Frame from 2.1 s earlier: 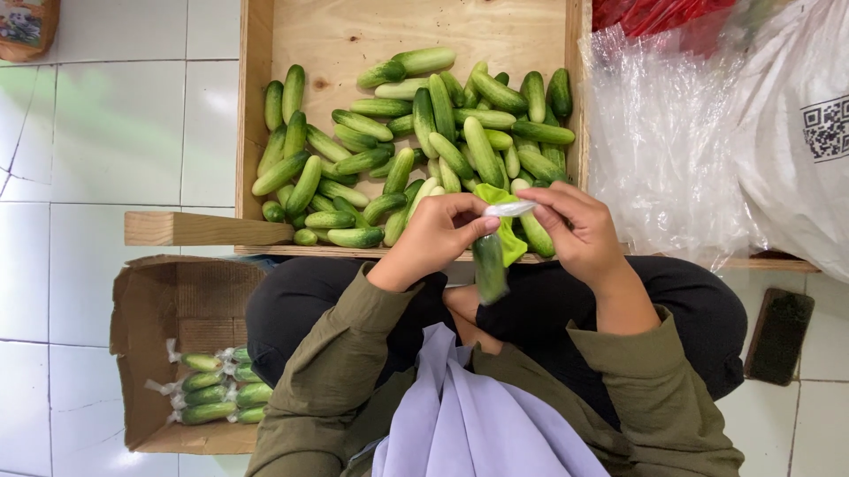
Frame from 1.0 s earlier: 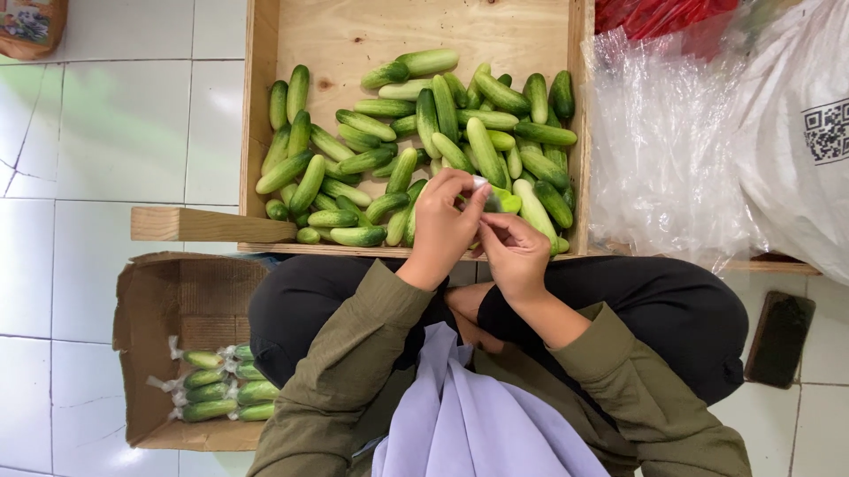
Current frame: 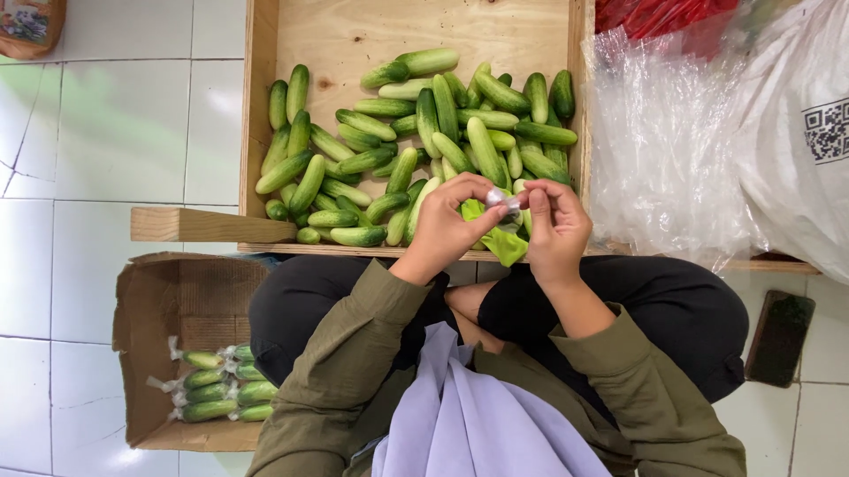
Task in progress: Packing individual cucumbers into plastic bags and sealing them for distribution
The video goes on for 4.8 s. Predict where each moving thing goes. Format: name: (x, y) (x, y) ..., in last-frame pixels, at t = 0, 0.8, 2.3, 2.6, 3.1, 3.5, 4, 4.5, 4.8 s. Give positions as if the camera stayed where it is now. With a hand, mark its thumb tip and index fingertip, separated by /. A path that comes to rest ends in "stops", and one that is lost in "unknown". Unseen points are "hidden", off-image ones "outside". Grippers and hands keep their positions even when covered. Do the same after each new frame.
cucumber in a knotted clear bag: (496, 223) (496, 231) (499, 223) (499, 223) (502, 226) (500, 225) (471, 247) (447, 240) (384, 230)
left hand: (506, 209)/(498, 204) (492, 208)/(494, 199) (503, 224)/(517, 191) (512, 217)/(515, 196) (506, 206)/(508, 201) (510, 206)/(508, 200) (490, 201)/(507, 195) (443, 180)/(463, 166) (356, 185)/(359, 164)
right hand: (534, 190)/(526, 185) (500, 208)/(503, 207) (521, 203)/(518, 207) (514, 202)/(510, 210) (525, 196)/(520, 201) (536, 187)/(532, 193) (538, 182)/(528, 183) (479, 225)/(458, 226) (387, 278)/(405, 233)

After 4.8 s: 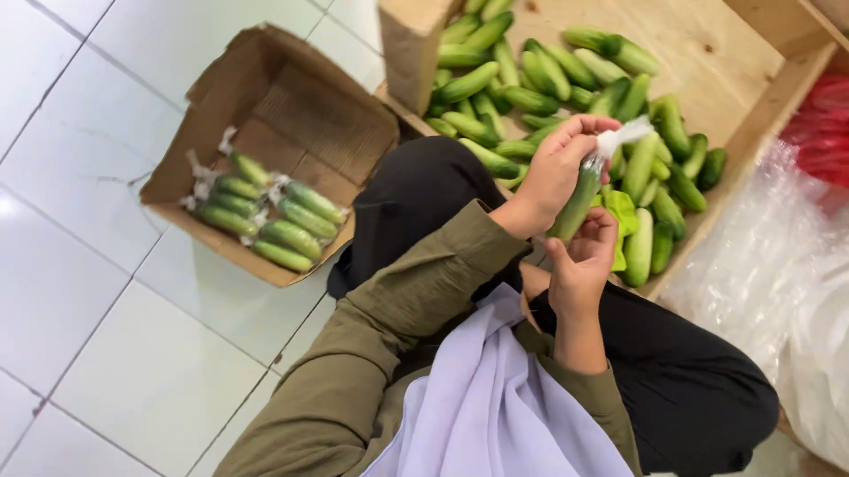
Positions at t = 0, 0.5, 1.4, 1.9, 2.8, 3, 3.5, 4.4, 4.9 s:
cucumber in a knotted clear bag: (578, 196) (348, 150) (296, 166) (282, 170) stops
lime green cloth: (620, 223) (620, 223) (620, 223) (620, 223) (620, 223) (620, 223) (640, 237) (620, 238) (618, 236)
green cucumber with a pale end: (544, 134) (544, 134) (544, 134) (544, 134) (544, 134) (544, 134) hidden hidden (674, 156)
left hand: (595, 141)/(615, 125) (332, 145)/(335, 136) (284, 175)/(278, 178) (272, 174)/(263, 167) (297, 168)/(283, 157) (359, 147)/(350, 129) (674, 167)/(683, 150) (556, 173)/(545, 169) (662, 164)/(643, 138)
right hand: (551, 238)/(589, 212) (357, 178)/(367, 164) (305, 174)/(314, 157) (314, 197)/(303, 171) (295, 162)/(294, 127) (394, 175)/(389, 142) (661, 250)/(657, 239) (607, 259)/(621, 232) (613, 258)/(632, 223)

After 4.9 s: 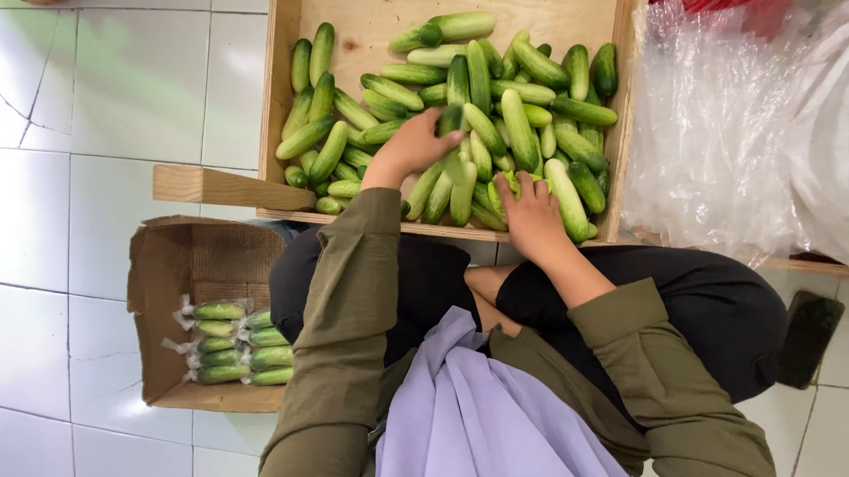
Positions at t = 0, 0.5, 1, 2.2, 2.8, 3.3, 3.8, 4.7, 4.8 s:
lime green cloth: (512, 191) (542, 165) (537, 163) (556, 186) (517, 223) (525, 213) (557, 192) (540, 198) (537, 179)
green cucumber with a pale end: (451, 135) (488, 160) (509, 205) (532, 180) (517, 181) (517, 163) (483, 166) (531, 210) (527, 213)
left hand: (464, 135)/(447, 116) (475, 126)/(502, 140) (508, 162)/(525, 176) (513, 159)/(525, 154) (525, 180)/(513, 183) (521, 157)/(515, 147) (468, 125)/(484, 141) (524, 201)/(548, 192) (513, 191)/(541, 171)
right hand: (508, 222)/(502, 182) (546, 179)/(550, 157) (542, 178)/(532, 148) (561, 175)/(567, 162) (532, 177)/(523, 208) (553, 165)/(530, 206) (594, 182)/(573, 200) (555, 180)/(550, 165) (541, 189)/(540, 151)

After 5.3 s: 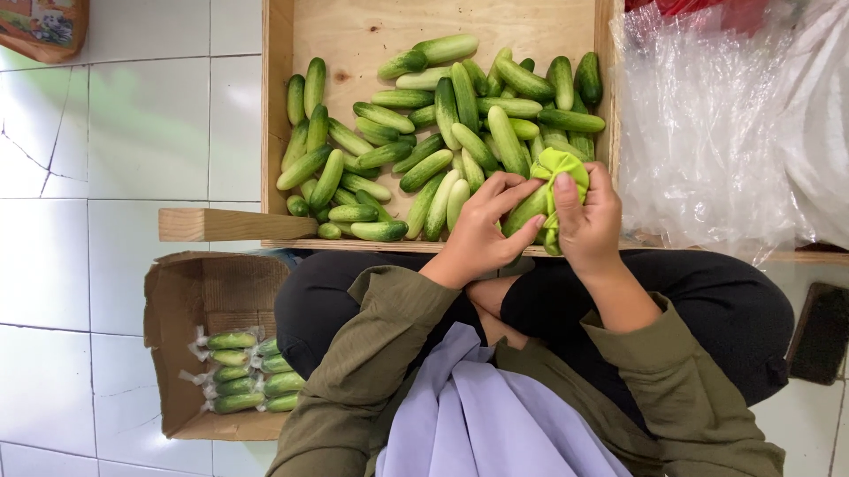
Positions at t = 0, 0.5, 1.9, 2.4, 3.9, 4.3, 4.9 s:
lime green cloth: (558, 186) (506, 206) (483, 227) (482, 220) (525, 188) (505, 197) (500, 196)
green cucumber with a pale end: (528, 209) (485, 222) (486, 185) (491, 184) (503, 224) (493, 227) (490, 228)
left hand: (542, 216)/(544, 179) (482, 172)/(504, 163) (481, 170)/(489, 158) (477, 168)/(494, 155) (504, 179)/(518, 160) (488, 176)/(502, 166) (489, 177)/(495, 168)
right hand: (576, 177)/(572, 178) (524, 213)/(519, 190) (479, 240)/(470, 226) (483, 237)/(477, 222) (534, 198)/(528, 179) (505, 218)/(501, 198) (498, 217)/(495, 207)

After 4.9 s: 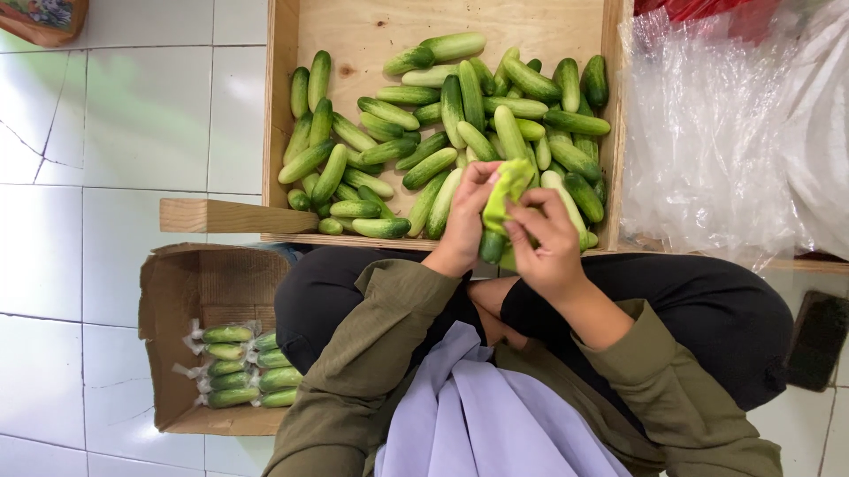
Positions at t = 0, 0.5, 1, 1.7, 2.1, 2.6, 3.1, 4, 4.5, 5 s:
lime green cloth: (508, 196) (534, 186) (494, 206) (486, 231) (499, 231) (518, 210) (527, 232) (534, 234) stops
green cucumber with a pale end: (495, 228) (504, 229) (490, 220) (477, 183) (502, 184) (499, 228) (506, 217) (588, 203) (592, 198) (593, 197)
left hand: (495, 177)/(502, 168) (504, 183)/(515, 178) (487, 170)/(492, 159) (468, 161)/(484, 148) (488, 171)/(505, 153) (494, 180)/(512, 168) (492, 178)/(502, 170) (657, 191)/(656, 167) (739, 208)/(743, 168) (698, 184)/(679, 181)
right hand: (506, 218)/(503, 207) (530, 205)/(531, 188) (493, 228)/(486, 212) (480, 244)/(483, 228) (491, 231)/(495, 211) (513, 204)/(515, 187) (527, 213)/(533, 180) (580, 226)/(598, 190) (581, 220)/(599, 188) (581, 221)/(601, 182)

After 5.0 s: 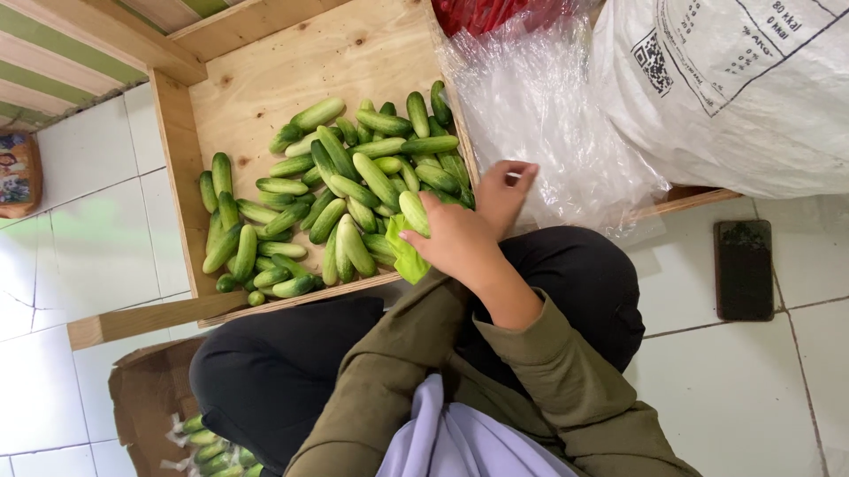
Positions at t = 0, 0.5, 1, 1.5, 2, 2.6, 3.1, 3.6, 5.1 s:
green cucumber with a pale end: (415, 213) (451, 172) (421, 193) (401, 213) (397, 206) (400, 207) (370, 233) (350, 250) (344, 266)
narrow clear plastic bag: (528, 162) (400, 172) (379, 209) (330, 224) (343, 221) (347, 222) (343, 228) (354, 245) (340, 258)
left hand: (539, 165)/(530, 167) (390, 234)/(383, 197) (346, 231)/(367, 201) (331, 223)/(312, 225) (347, 229)/(329, 218) (336, 229)/(328, 216) (347, 233)/(332, 207) (366, 254)/(365, 223) (325, 255)/(345, 248)
right hand: (406, 238)/(424, 198) (420, 182)/(443, 163) (397, 217)/(413, 182) (386, 231)/(397, 193) (391, 237)/(426, 195) (400, 230)/(426, 199) (369, 254)/(389, 219) (342, 262)/(356, 231) (350, 249)/(356, 247)

